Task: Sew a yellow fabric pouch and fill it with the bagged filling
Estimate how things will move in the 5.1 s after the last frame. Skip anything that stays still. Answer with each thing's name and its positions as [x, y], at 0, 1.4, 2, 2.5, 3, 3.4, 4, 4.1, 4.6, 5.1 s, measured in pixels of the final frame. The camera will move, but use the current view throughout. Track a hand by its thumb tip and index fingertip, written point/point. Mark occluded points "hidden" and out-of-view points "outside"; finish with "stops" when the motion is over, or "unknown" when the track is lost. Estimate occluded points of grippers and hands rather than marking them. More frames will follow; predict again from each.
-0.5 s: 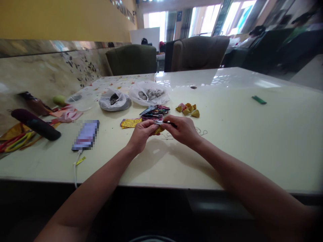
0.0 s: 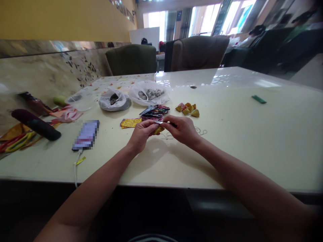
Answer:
small stuffed yellow pouch: [158, 130] [158, 128] [148, 122] [149, 127] [150, 129] [153, 128] [152, 124] stops
thread snips: [166, 123] hidden [167, 117] [172, 118] [165, 121] [166, 122] stops
left hand: [161, 124]/[160, 124] [159, 122]/[156, 123] [147, 118]/[144, 118] [152, 120]/[151, 121] [155, 120]/[154, 122] [156, 121]/[157, 121] [158, 125]/[159, 120] stops
right hand: [161, 123]/[163, 126] [166, 119]/[164, 119] [168, 126]/[169, 127] [176, 121]/[174, 122] [163, 123]/[160, 120] [162, 124]/[161, 118] [163, 125]/[160, 120] [162, 125]/[160, 121] stops

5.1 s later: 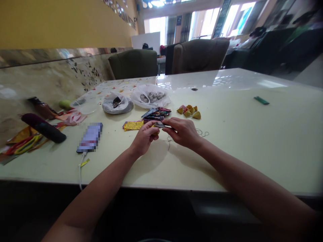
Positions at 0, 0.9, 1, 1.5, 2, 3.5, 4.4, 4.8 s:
small stuffed yellow pouch: [154, 126] [152, 128] [152, 127] [159, 129] [163, 124] [161, 124] [151, 123] [150, 126]
thread snips: [166, 126] [177, 121] [188, 123] stops
left hand: [161, 129]/[160, 124] [153, 122]/[156, 121] [151, 121]/[154, 120] [159, 124]/[161, 124] [162, 124]/[161, 117] [165, 128]/[161, 122] [157, 123]/[154, 121] [153, 120]/[150, 124]
right hand: [164, 127]/[161, 125] [174, 124]/[177, 123] [171, 123]/[173, 122] [163, 129]/[163, 132] [165, 124]/[168, 127] [163, 125]/[168, 126] [191, 114]/[193, 117] [180, 131]/[181, 134]

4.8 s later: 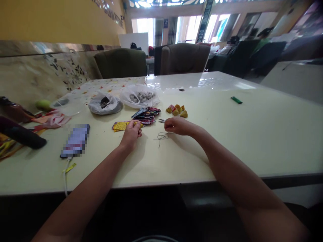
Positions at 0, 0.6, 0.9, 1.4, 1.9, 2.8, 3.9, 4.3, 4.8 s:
small stuffed yellow pouch: [140, 126] [139, 127] [141, 126] [141, 125] [148, 129] hidden [147, 128] stops
needle with long dark thread: [163, 136] [160, 140] [185, 130] stops
left hand: [143, 120]/[140, 123] [140, 117]/[139, 124] [142, 118]/[142, 122] [145, 124]/[143, 121] [155, 131]/[155, 130] [153, 132]/[154, 133] [156, 130]/[154, 128] [156, 130]/[154, 129] [155, 130]/[154, 131]
right hand: [169, 129]/[170, 132] [161, 135]/[161, 138] [159, 136]/[158, 140] [160, 136]/[159, 138] [153, 127]/[155, 129] [155, 128]/[154, 132] [152, 125]/[154, 129] stops

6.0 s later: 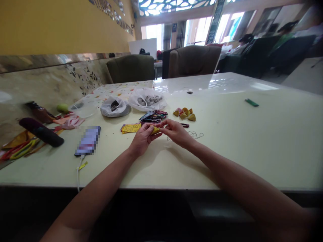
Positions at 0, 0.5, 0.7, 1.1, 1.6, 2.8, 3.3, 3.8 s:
small stuffed yellow pouch: [156, 130] [159, 127] [178, 110] hidden hidden hidden hidden hidden
needle with long dark thread: [195, 135] [195, 135] [187, 134] [201, 133] [174, 139] [137, 150] [159, 144] [178, 138]
left hand: [155, 125]/[155, 126] [153, 123]/[153, 125] [151, 122]/[153, 124] [165, 133]/[164, 128] [157, 126]/[155, 130] outside outside [140, 150]/[131, 140]
right hand: [158, 128]/[162, 129] [162, 126]/[164, 129] [181, 110]/[184, 113] [167, 117]/[168, 120] [202, 93]/[206, 97] unknown

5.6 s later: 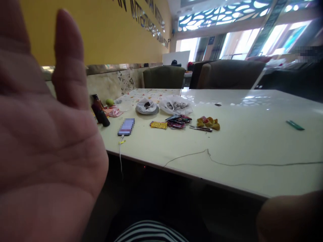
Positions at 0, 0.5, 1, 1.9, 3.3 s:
flat yellow fabric piece: [158, 124] [158, 124] [158, 124] [158, 124] [180, 132]

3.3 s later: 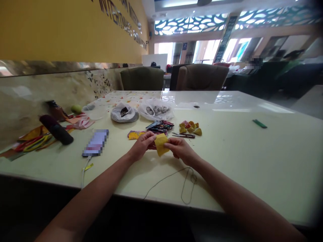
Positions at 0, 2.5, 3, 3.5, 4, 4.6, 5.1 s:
flat yellow fabric piece: [161, 144] [182, 132] [179, 133] [165, 137] [164, 137] [168, 140] [169, 141]
right hand: [164, 143]/[163, 145] [183, 130]/[187, 134] [179, 131]/[185, 135] [172, 136]/[172, 136] [166, 144]/[164, 145] [170, 137]/[173, 141] [170, 137]/[174, 140]

